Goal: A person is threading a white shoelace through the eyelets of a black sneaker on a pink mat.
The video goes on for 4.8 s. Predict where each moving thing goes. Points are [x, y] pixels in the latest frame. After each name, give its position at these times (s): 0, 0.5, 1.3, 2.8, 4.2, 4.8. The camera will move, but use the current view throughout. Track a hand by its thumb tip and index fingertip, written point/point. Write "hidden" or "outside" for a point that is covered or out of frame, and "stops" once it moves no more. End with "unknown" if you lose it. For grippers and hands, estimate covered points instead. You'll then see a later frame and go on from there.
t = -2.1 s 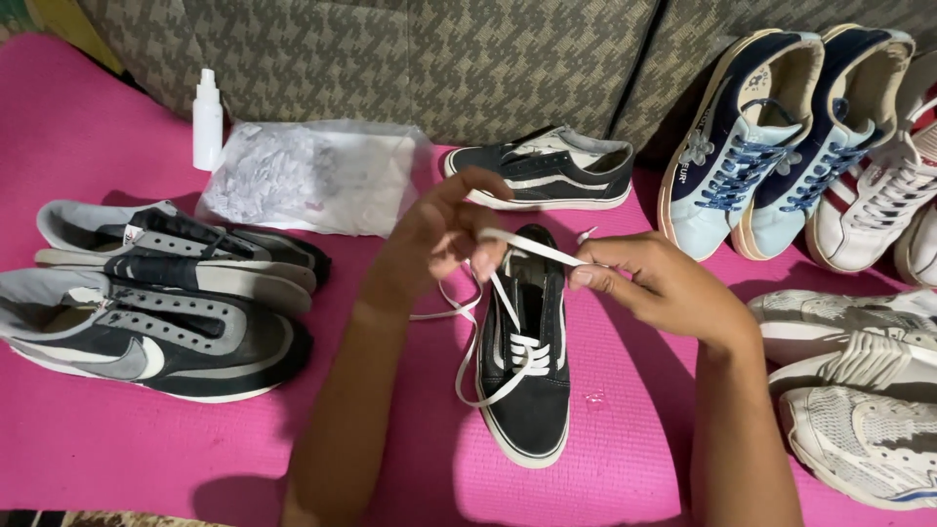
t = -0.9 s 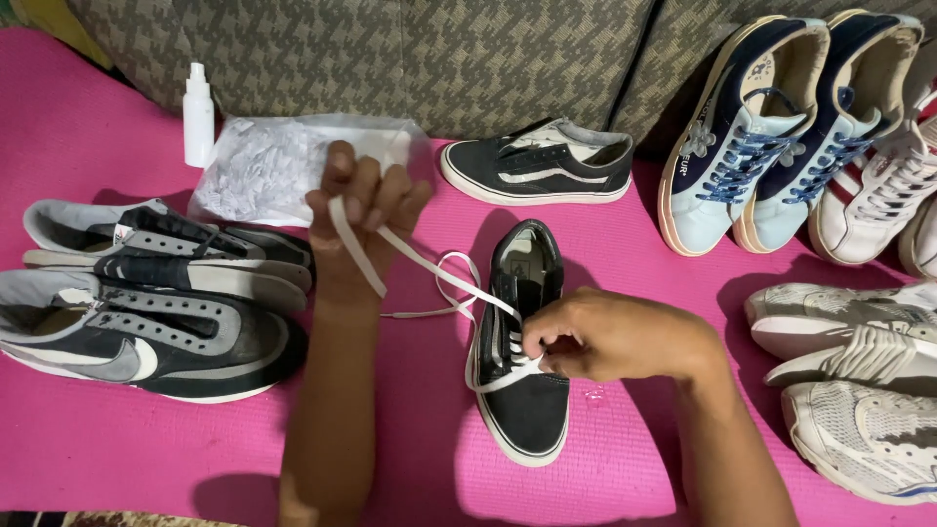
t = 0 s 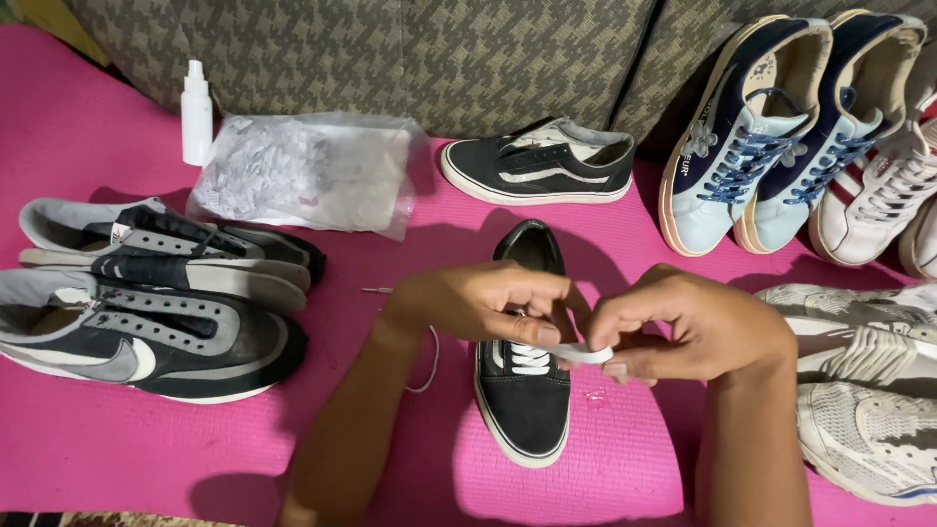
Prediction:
white shoelace: [549, 350] [566, 322] [484, 313] [480, 295] [468, 299] [461, 302]
left hand: [550, 347]/[582, 328] [526, 335]/[540, 336] [386, 263]/[409, 294] [298, 164]/[390, 114] [255, 158]/[328, 193] [243, 170]/[306, 228]
right hand: [622, 374]/[605, 365] [762, 306]/[758, 304] [776, 180]/[768, 176] [596, 339]/[581, 340] [610, 324]/[612, 315] [624, 304]/[610, 290]

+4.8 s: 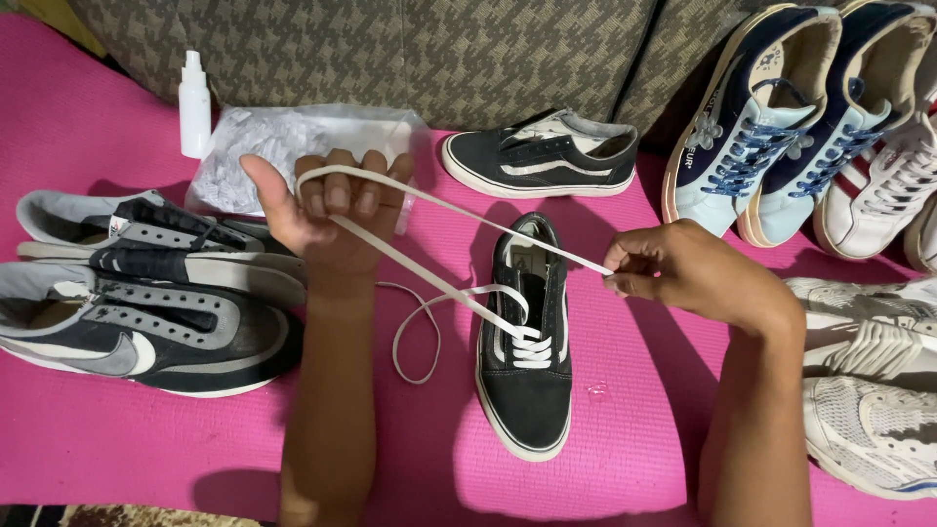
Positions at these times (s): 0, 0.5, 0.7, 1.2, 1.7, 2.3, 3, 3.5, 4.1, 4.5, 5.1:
white shoelace: [461, 297] [462, 300] [462, 301] [463, 305] [479, 340] [492, 339] [492, 341] [497, 339] stops
left hand: [241, 161]/[305, 220] [227, 163]/[303, 226] [225, 164]/[302, 231] [228, 173]/[303, 238] [503, 267]/[502, 278] [535, 313]/[537, 303] [536, 328]/[540, 322] [538, 328]/[534, 318] [543, 334]/[525, 316] [534, 331]/[522, 319] [526, 326]/[522, 323]
right hand: [624, 300]/[611, 285] [620, 287]/[614, 276] [622, 285]/[623, 273] [622, 291]/[619, 281] [587, 338]/[569, 332] [568, 331]/[552, 328] [574, 333]/[559, 334] [572, 336]/[568, 340] [573, 341]/[563, 340] [564, 334]/[553, 332] [580, 341]/[556, 335]

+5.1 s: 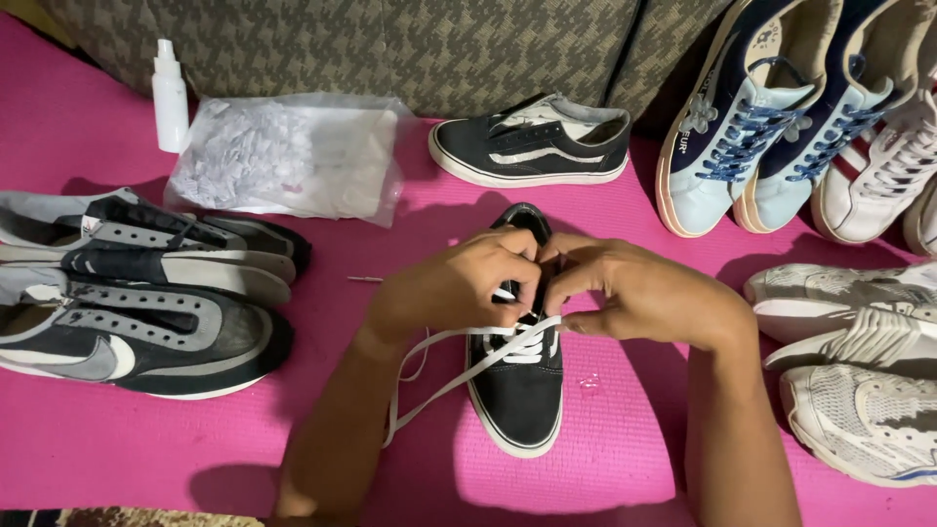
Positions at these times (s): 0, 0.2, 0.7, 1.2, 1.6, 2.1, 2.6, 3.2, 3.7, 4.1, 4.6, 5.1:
white shoelace: [490, 332] [485, 329] [494, 351] [497, 351] [497, 351] [484, 326] [483, 327] [486, 326] [489, 325] [489, 321] [485, 283] [497, 304]
left hand: [518, 315]/[513, 312] [503, 290]/[503, 297] [536, 312]/[532, 308] [531, 318]/[529, 310] [531, 314]/[525, 313] [507, 277]/[496, 287] [508, 274]/[497, 279] [508, 276]/[497, 277] [512, 267]/[505, 274] [445, 187]/[448, 196] [190, 128]/[207, 105] [479, 253]/[492, 227]
right hand: [575, 329]/[549, 323] [571, 322]/[546, 319] [574, 323]/[554, 321] [571, 325]/[551, 324] [571, 337]/[547, 333] [574, 331]/[543, 327] [545, 344]/[527, 332] [570, 326]/[551, 321] [562, 326]/[540, 320] [566, 326]/[548, 325] [573, 332]/[565, 322] [584, 319]/[573, 304]

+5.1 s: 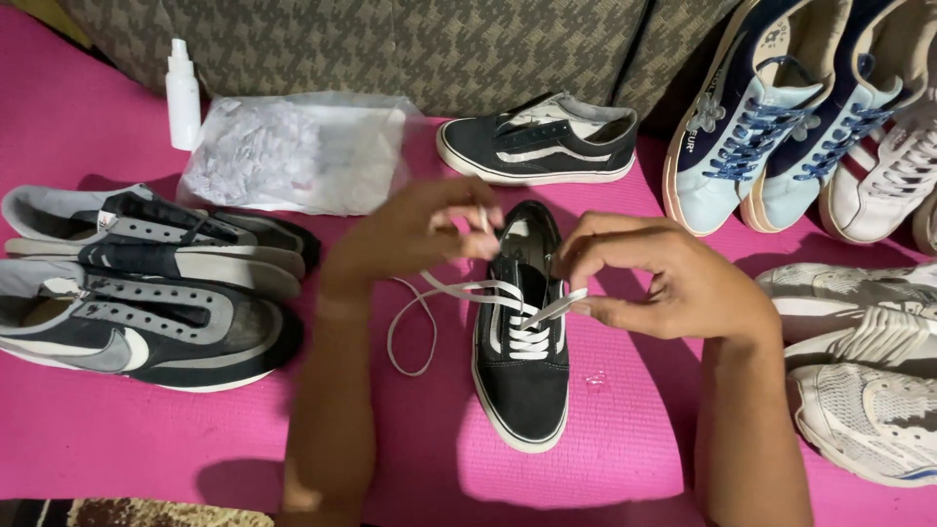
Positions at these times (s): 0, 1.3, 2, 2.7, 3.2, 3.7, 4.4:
white shoelace: [501, 302] [523, 324] [509, 312] [507, 295] [486, 297] [482, 294] [481, 283]
left hand: [483, 251]/[496, 226] [499, 330]/[497, 319] [474, 288]/[466, 282] [440, 244]/[430, 251] [450, 276]/[432, 283] [416, 270]/[401, 269] [353, 210]/[350, 214]
right hand: [587, 317]/[576, 302] [591, 322]/[584, 308] [597, 306]/[573, 273] [566, 311]/[530, 291] [532, 306]/[521, 301] [542, 297]/[540, 312] [553, 312]/[543, 313]

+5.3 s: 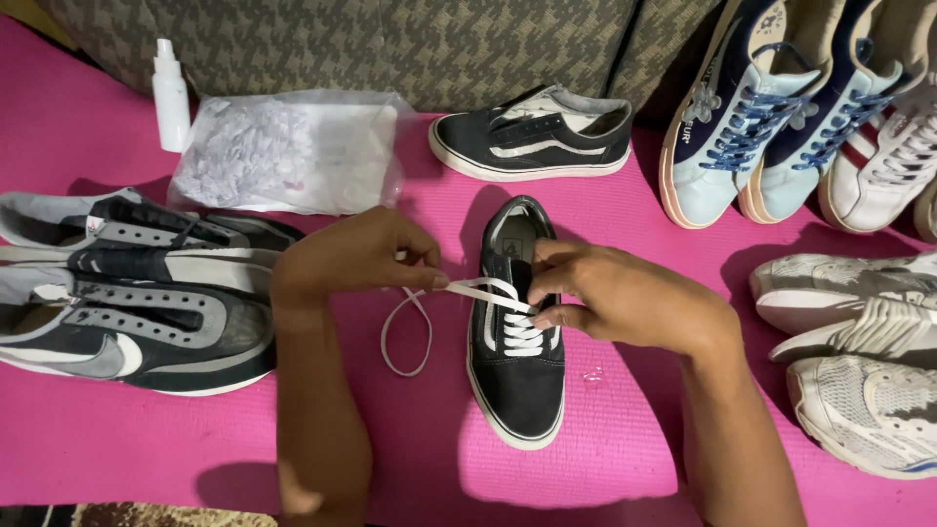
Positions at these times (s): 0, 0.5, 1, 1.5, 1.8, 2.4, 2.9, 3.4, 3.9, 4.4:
white shoelace: [486, 296] [482, 289] [484, 291] [485, 288] [498, 279] [506, 278] [506, 302] [491, 288] [499, 349] [480, 351]
left hand: [435, 283]/[434, 286] [417, 252]/[412, 267] [416, 256]/[417, 266] [437, 285]/[435, 282] [459, 266]/[457, 262] [506, 247]/[505, 238] [505, 230]/[505, 219] [518, 202]/[520, 194] [516, 203]/[515, 194] [505, 199]/[502, 200]
right hand: [534, 323]/[530, 315] [538, 315]/[542, 323] [544, 315]/[547, 321] [550, 309]/[530, 307] [533, 275]/[526, 273] [532, 265]/[525, 253] [547, 274]/[539, 268] [524, 295]/[514, 287] [538, 343]/[543, 346] [501, 351]/[495, 358]

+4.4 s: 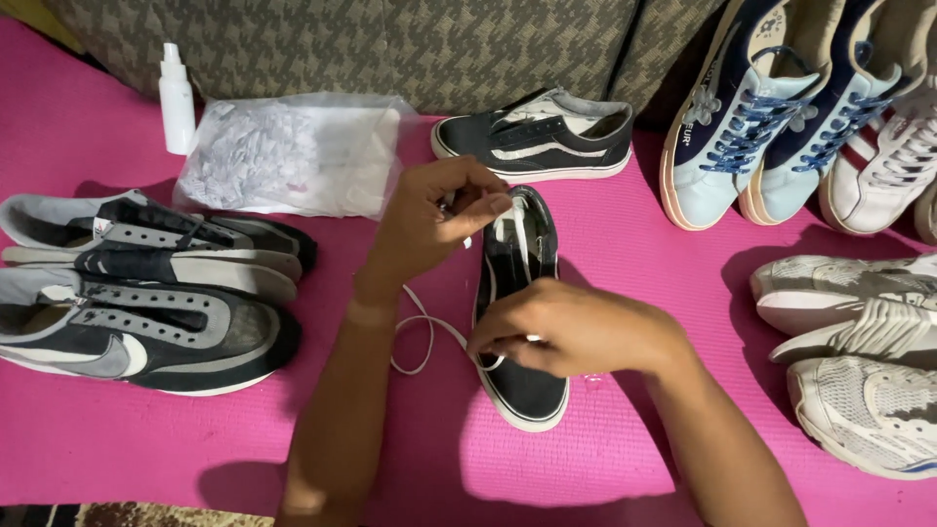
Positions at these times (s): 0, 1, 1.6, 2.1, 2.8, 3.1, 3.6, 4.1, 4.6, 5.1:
white shoelace: [483, 351] [523, 303] [536, 298] [547, 299] [561, 295] [566, 295] [565, 301] [567, 299] [546, 302] [534, 304]
left hand: [508, 202]/[505, 202] [525, 264]/[527, 263] [516, 274]/[512, 271] [513, 261]/[511, 261] [511, 257]/[511, 252] [512, 253]/[513, 255] [510, 251]/[511, 258] [512, 251]/[510, 258] [520, 247]/[514, 251] [523, 245]/[508, 258]
right hand: [504, 352]/[498, 358] [573, 250]/[564, 222] [605, 300]/[573, 285] [644, 329]/[605, 316] [757, 276]/[712, 262] [834, 259]/[792, 281] outside/[838, 283] outside [796, 118]/[775, 136] [546, 251]/[534, 225]

